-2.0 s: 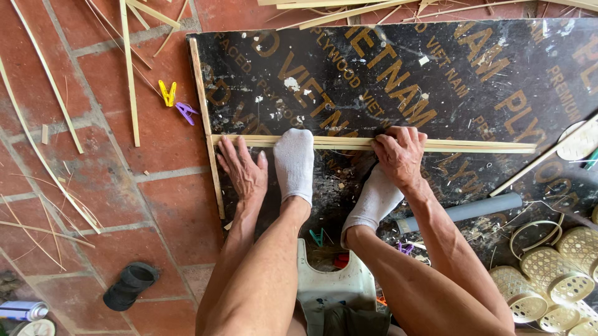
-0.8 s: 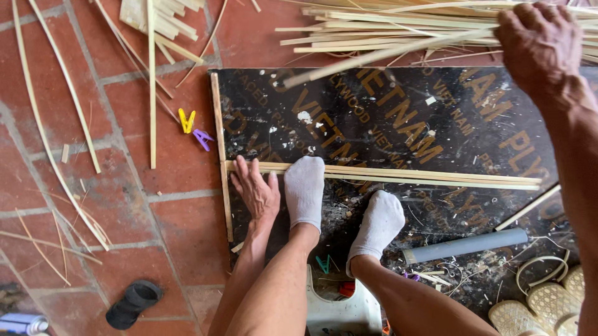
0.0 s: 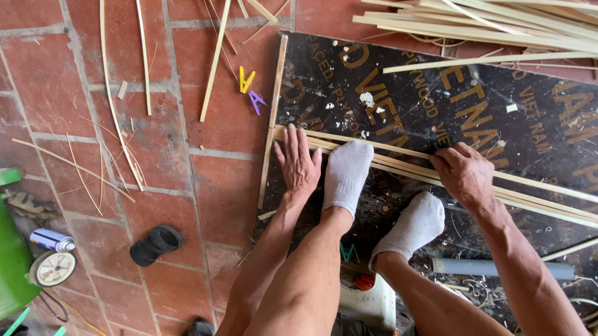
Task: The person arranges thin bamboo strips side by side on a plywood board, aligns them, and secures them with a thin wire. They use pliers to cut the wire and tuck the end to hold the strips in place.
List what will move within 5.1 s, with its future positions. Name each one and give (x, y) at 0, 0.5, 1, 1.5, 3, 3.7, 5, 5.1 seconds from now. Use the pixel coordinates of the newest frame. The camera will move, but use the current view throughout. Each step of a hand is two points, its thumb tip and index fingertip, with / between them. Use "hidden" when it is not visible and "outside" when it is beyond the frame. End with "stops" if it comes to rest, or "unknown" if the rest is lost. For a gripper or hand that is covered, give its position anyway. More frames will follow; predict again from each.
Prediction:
thin bamboo strip: (443, 160) (446, 173) (445, 177) (443, 172) stops
thin bamboo strip: (542, 56) (542, 56) (542, 56) (542, 56) (500, 100) (488, 104) hidden hidden
thin bamboo strip: hidden hidden hidden (585, 57) (551, 113) (452, 161) (446, 168) (446, 168)
thin bamboo strip: hidden hidden hidden hidden hidden hidden (459, 126) (449, 147)
right hand: (432, 158)/(436, 156) (421, 168)/(424, 162) (445, 189)/(450, 185) (585, 68)/(581, 61) (518, 93)/(508, 95) (444, 157)/(444, 153) (486, 136)/(483, 130) (476, 151)/(474, 148)

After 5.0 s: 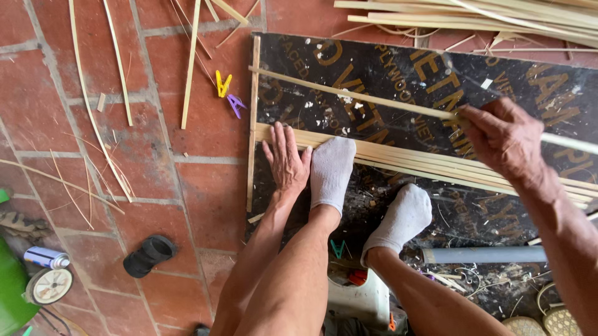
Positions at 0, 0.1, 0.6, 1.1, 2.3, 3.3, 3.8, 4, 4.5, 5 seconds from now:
thin bamboo strip: (439, 114) (432, 135) (435, 149) (428, 153) stops
thin bamboo strip: hidden hidden hidden hidden (587, 1) (428, 131) (436, 144) (434, 147) stops
thin bamboo strip: hidden hidden hidden hidden hidden hidden hidden hidden (558, 40) (532, 71)
left hand: (310, 148)/(287, 127) (310, 147)/(287, 126) (311, 147)/(287, 125) (307, 149)/(285, 126) (306, 146)/(284, 124) (312, 130)/(286, 109) (309, 138)/(285, 115) (308, 139)/(283, 117) (304, 140)/(278, 118) (308, 133)/(288, 113)
right hand: (465, 121)/(462, 116) (456, 138)/(455, 134) (449, 151)/(446, 147) (428, 153)/(433, 150) outside (427, 129)/(434, 126) (419, 140)/(427, 139) (414, 143)/(423, 143) (535, 38)/(553, 22) (492, 60)/(480, 68)

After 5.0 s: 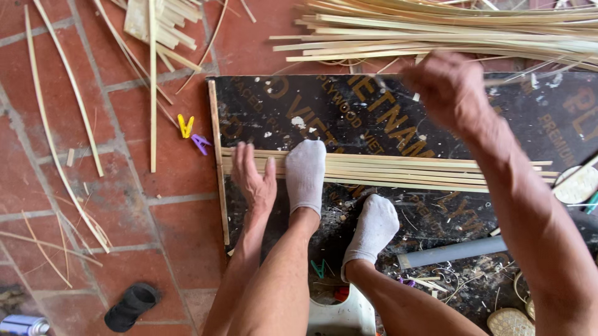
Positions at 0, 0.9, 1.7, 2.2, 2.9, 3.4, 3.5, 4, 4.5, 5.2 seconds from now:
thin bamboo strip: (448, 80) (395, 137) (393, 143) (390, 149) (401, 154) (386, 154) stops
thin bamboo strip: hidden hidden hidden hidden hidden hidden hidden hidden (455, 61) (385, 138)
right hand: (415, 75)/(408, 83) (400, 137)/(400, 132) (385, 143)/(384, 137) (372, 150)/(373, 146) (435, 141)/(461, 137) (373, 175)/(372, 156) (376, 173)/(373, 156) (473, 68)/(477, 45) (464, 72)/(460, 68) (409, 139)/(414, 138)

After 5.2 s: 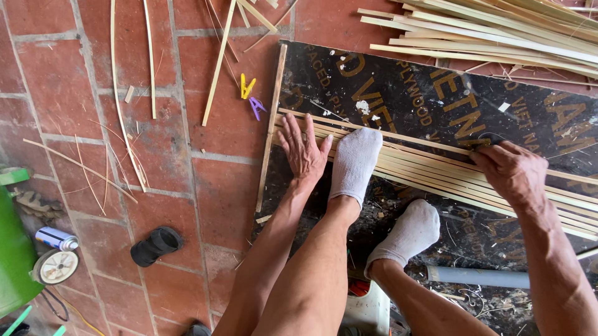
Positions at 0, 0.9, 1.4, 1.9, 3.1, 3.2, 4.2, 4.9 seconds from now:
thin bamboo strip: (448, 148) (451, 163) stops
thin bamboo strip: hidden hidden (583, 74) (476, 112) (447, 153) stops
right hand: (473, 156)/(480, 155) (478, 137)/(484, 132) outside (494, 120)/(488, 114) (420, 147)/(425, 144) (421, 147)/(426, 144) (434, 182)/(460, 155) (590, 96)/(594, 83)

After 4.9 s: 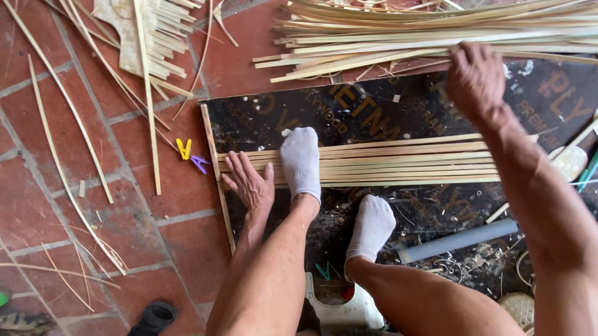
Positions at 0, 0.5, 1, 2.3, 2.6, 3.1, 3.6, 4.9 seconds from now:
thin bamboo strip: hidden (458, 34) (439, 46) (377, 135) (376, 133) (376, 138) stops
thin bamboo strip: hidden hidden hidden hidden hidden hidden (449, 35) (375, 129)
left hand: (269, 165)/(240, 153) (270, 160)/(238, 149) (272, 149)/(238, 138) (273, 150)/(234, 144) (272, 151)/(233, 144) (271, 151)/(230, 146) (271, 147)/(228, 143) (274, 145)/(233, 139)
right hand: (455, 61)/(452, 51) (483, 39)/(484, 38) (446, 60)/(444, 61) (375, 136)/(378, 132) (369, 134)/(375, 131) (370, 139)/(370, 135) (456, 42)/(458, 30) (351, 130)/(351, 126)

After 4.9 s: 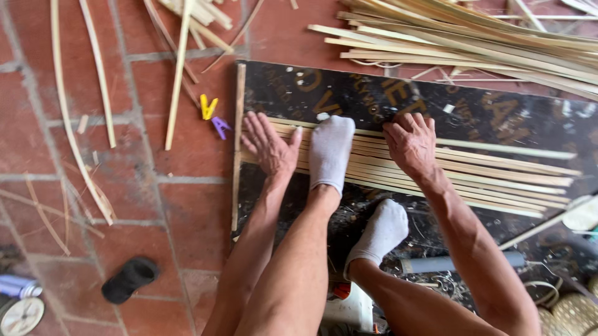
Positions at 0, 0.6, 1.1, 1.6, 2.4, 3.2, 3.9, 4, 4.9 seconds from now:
thin bamboo strip: hidden hidden (516, 44) (438, 109) (415, 132) stops
thin bamboo strip: hidden hidden hidden hidden hidden (542, 45) (429, 105) (433, 109) (422, 125)
right hand: (385, 133)/(387, 130) (401, 128)/(403, 126) (517, 51)/(521, 59) (439, 103)/(442, 106) (386, 126)/(392, 124) (560, 49)/(568, 22) (442, 109)/(439, 103) (431, 109)/(431, 105) (405, 123)/(407, 119)

